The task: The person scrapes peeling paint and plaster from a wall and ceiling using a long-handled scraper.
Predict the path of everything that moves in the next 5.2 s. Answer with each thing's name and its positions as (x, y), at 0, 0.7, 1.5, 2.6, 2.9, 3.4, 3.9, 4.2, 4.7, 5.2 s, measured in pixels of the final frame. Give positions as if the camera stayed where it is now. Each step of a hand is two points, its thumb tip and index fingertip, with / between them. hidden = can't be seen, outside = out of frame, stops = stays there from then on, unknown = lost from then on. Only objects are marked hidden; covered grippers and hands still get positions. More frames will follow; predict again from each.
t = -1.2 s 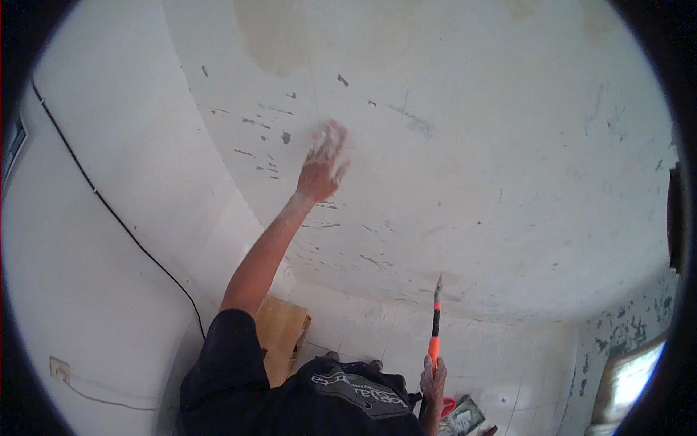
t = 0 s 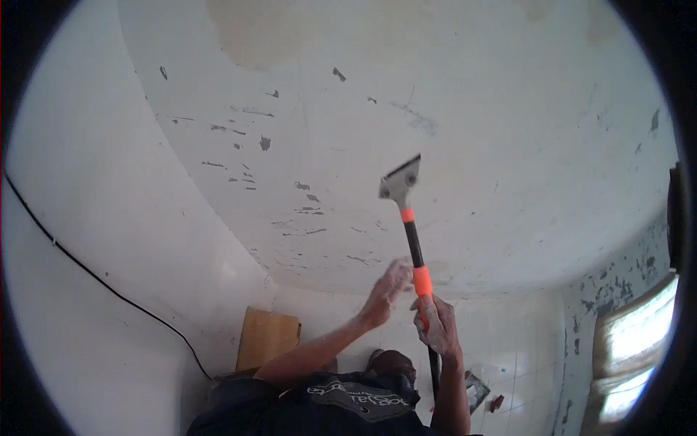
long-handled scraper with orange and black handle: (425, 295) (417, 225) (425, 237) (414, 231) (402, 221) (447, 321) (435, 371) (428, 354) (406, 384) (363, 395)
left hand: (404, 271)/(412, 261) (419, 212)/(416, 218) (425, 221)/(424, 231) (412, 216)/(410, 222) (399, 213)/(399, 224) (361, 184)/(345, 154) (399, 246)/(408, 216) (388, 321)/(387, 329) (404, 375)/(409, 372) (356, 405)/(357, 397)
right hand: (427, 297)/(416, 311) (423, 228)/(409, 229) (428, 243)/(417, 242) (418, 235)/(409, 241) (410, 232)/(404, 241) (447, 325)/(437, 338) (434, 375)/(421, 385) (416, 361)/(420, 363) (395, 401)/(397, 396) outside

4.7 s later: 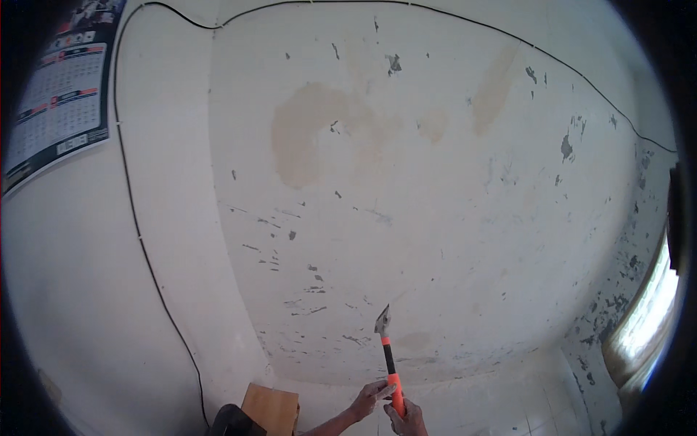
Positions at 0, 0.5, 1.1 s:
long-handled scraper with orange and black handle: (396, 393) (359, 371) (352, 348)
left hand: (393, 385)/(398, 388) (354, 361)/(354, 363) (348, 330)/(344, 341)
right hand: (389, 406)/(390, 405) outside outside

